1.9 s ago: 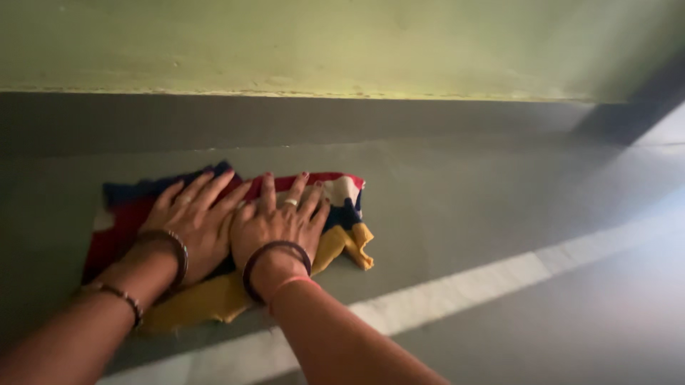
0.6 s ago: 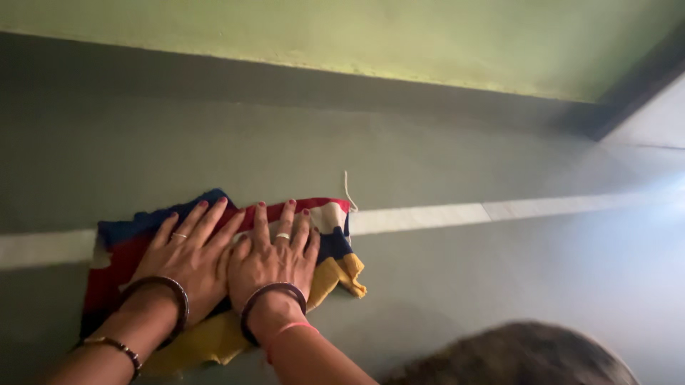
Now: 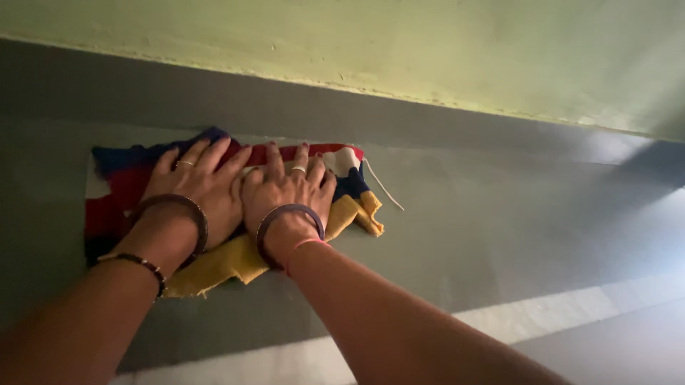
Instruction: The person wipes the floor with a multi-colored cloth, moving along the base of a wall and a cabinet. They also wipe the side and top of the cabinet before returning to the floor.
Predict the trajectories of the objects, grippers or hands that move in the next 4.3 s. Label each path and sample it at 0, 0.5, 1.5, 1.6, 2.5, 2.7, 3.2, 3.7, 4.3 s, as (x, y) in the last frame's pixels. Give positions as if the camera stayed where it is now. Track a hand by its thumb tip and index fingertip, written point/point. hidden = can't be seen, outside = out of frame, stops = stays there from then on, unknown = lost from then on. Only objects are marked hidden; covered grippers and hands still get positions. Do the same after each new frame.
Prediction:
multi-colored cloth: (227, 211) (212, 223) (170, 200) (166, 197) (258, 234) (262, 249) (266, 234) (270, 195) (256, 200)
left hand: (242, 184)/(241, 146) (229, 195)/(226, 154) (170, 179)/(133, 147) (168, 179)/(127, 148) (267, 209)/(265, 167) (279, 222)/(282, 181) (281, 233)/(279, 171) (283, 175)/(285, 138) (288, 168)/(285, 117)
right hand: (260, 175)/(276, 145) (244, 184)/(267, 148) (182, 150)/(180, 120) (171, 151)/(167, 126) (284, 200)/(307, 162) (285, 222)/(317, 185) (298, 181)/(317, 151) (309, 145)/(324, 138) (297, 158)/(313, 129)

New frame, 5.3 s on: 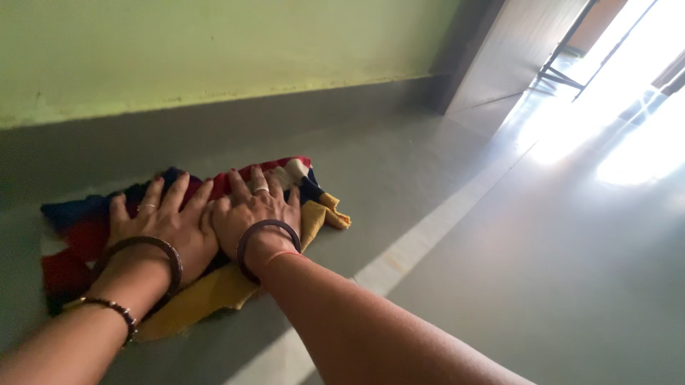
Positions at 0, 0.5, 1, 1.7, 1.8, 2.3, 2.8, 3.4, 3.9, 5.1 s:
multi-colored cloth: (190, 244) (185, 237) (186, 229) (190, 207) (189, 210) (185, 220) (203, 221) (199, 207) (191, 209) (192, 201)
left hand: (210, 212)/(204, 179) (207, 202)/(197, 166) (203, 206)/(200, 163) (208, 178)/(201, 146) (211, 180)/(202, 150) (202, 192)/(195, 157) (214, 201)/(215, 162) (212, 180)/(204, 149) (207, 183)/(195, 150) (205, 175)/(193, 144)
right hand: (225, 203)/(232, 172) (220, 191)/(232, 159) (219, 181)/(235, 149) (222, 162)/(233, 135) (221, 170)/(233, 142) (220, 175)/(230, 145) (235, 175)/(248, 145) (227, 164)/(237, 137) (224, 163)/(231, 135) (220, 155)/(222, 129)

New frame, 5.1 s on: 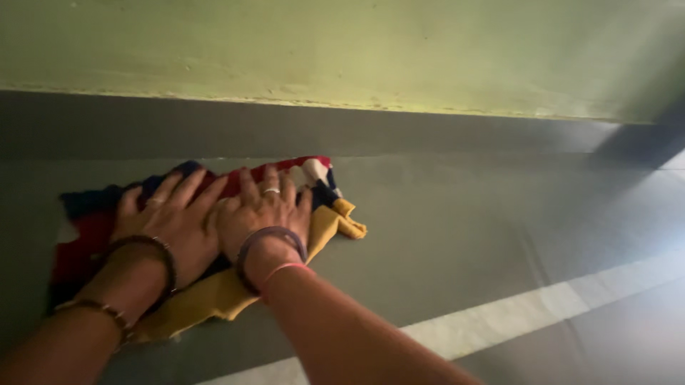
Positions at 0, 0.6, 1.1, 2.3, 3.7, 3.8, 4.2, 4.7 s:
multi-colored cloth: (200, 246) (170, 257) (138, 265) outside (31, 165) (36, 148) (40, 141) (46, 146)
left hand: (220, 218)/(218, 179) (158, 246)/(180, 206) (144, 233)/(145, 184) outside (48, 134)/(42, 98) (44, 115)/(36, 82) (54, 110)/(42, 77) (68, 120)/(59, 84)
right hand: (236, 200)/(248, 168) (190, 211)/(220, 171) (155, 221)/(181, 169) outside (52, 104)/(74, 76) (51, 91)/(73, 62) (64, 87)/(85, 65) (64, 99)/(87, 69)

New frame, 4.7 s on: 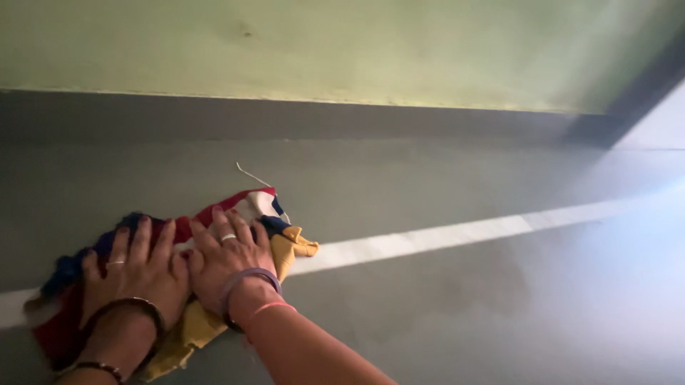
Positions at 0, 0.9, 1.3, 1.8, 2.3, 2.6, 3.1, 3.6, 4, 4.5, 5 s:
multi-colored cloth: (171, 280) (148, 255) (153, 243) (155, 266) (181, 267) (187, 272) (186, 266) (189, 237) (189, 255) (206, 284) (205, 265)
left hand: (181, 254)/(167, 221) (165, 232)/(161, 196) (160, 221)/(161, 189) (167, 241)/(161, 206) (193, 250)/(190, 209) (197, 251)/(197, 210) (195, 241)/(194, 203) (198, 222)/(198, 188) (201, 238)/(200, 195) (223, 258)/(225, 211) (221, 243)/(223, 201)
right hand: (193, 253)/(197, 219) (169, 231)/(179, 199) (174, 222)/(184, 192) (173, 240)/(186, 206) (193, 247)/(214, 215) (203, 247)/(222, 217) (200, 239)/(219, 205) (207, 212)/(228, 185) (201, 231)/(227, 195) (229, 249)/(252, 214) (227, 237)/(251, 204)

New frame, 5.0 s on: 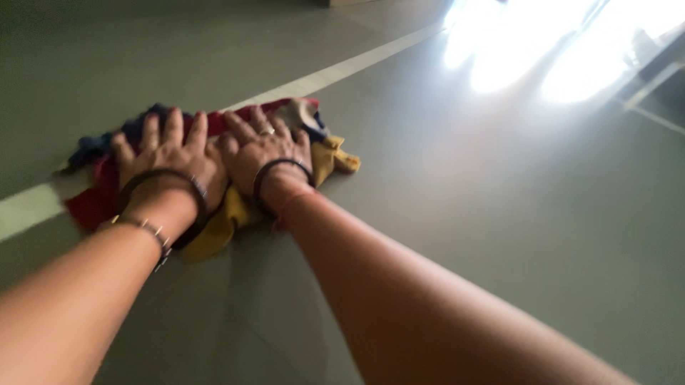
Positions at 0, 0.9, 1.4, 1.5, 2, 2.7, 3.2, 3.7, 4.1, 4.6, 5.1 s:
multi-colored cloth: (205, 171) (247, 187) (259, 195) (257, 190) (211, 156) (181, 134) (187, 143) (186, 144) (183, 148) (197, 147) (195, 148)
left hand: (214, 148)/(198, 110) (252, 162)/(240, 123) (265, 167)/(259, 127) (263, 163)/(256, 122) (216, 122)/(205, 83) (189, 107)/(177, 71) (193, 120)/(181, 77) (198, 121)/(188, 80) (192, 123)/(180, 87) (198, 118)/(183, 86) (202, 124)/(194, 88)
right hand: (224, 137)/(230, 107) (268, 152)/(280, 117) (283, 156)/(298, 125) (281, 147)/(296, 114) (230, 110)/(244, 79) (199, 93)/(213, 62) (203, 100)/(216, 70) (205, 102)/(215, 74) (202, 109)/(210, 81) (210, 104)/(219, 80) (212, 102)/(219, 80)

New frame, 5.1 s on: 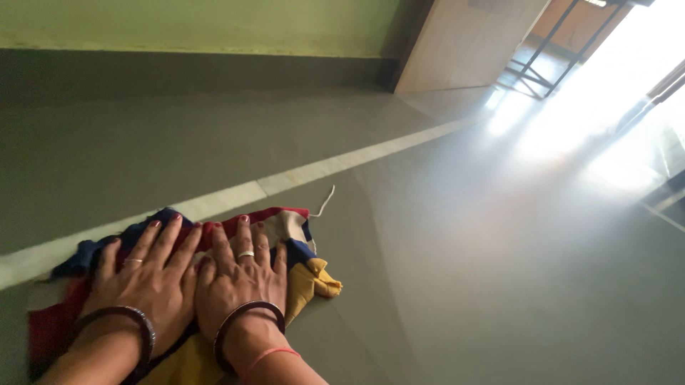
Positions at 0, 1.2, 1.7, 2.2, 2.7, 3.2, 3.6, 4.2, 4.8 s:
multi-colored cloth: (180, 299) (170, 318) (184, 298) (154, 227) (154, 272) (187, 294) (180, 289) (169, 238) (228, 288)
left hand: (193, 267)/(194, 222) (180, 283)/(169, 239) (191, 275)/(180, 232) (168, 200)/(157, 169) (175, 241)/(170, 197) (207, 267)/(203, 217) (207, 259)/(207, 206) (193, 210)/(191, 164) (249, 254)/(234, 198)
right hand: (207, 260)/(219, 225) (198, 280)/(208, 239) (214, 262)/(213, 226) (182, 206)/(181, 176) (188, 245)/(191, 208) (219, 264)/(234, 219) (215, 253)/(228, 208) (200, 210)/(213, 169) (258, 255)/(270, 202)

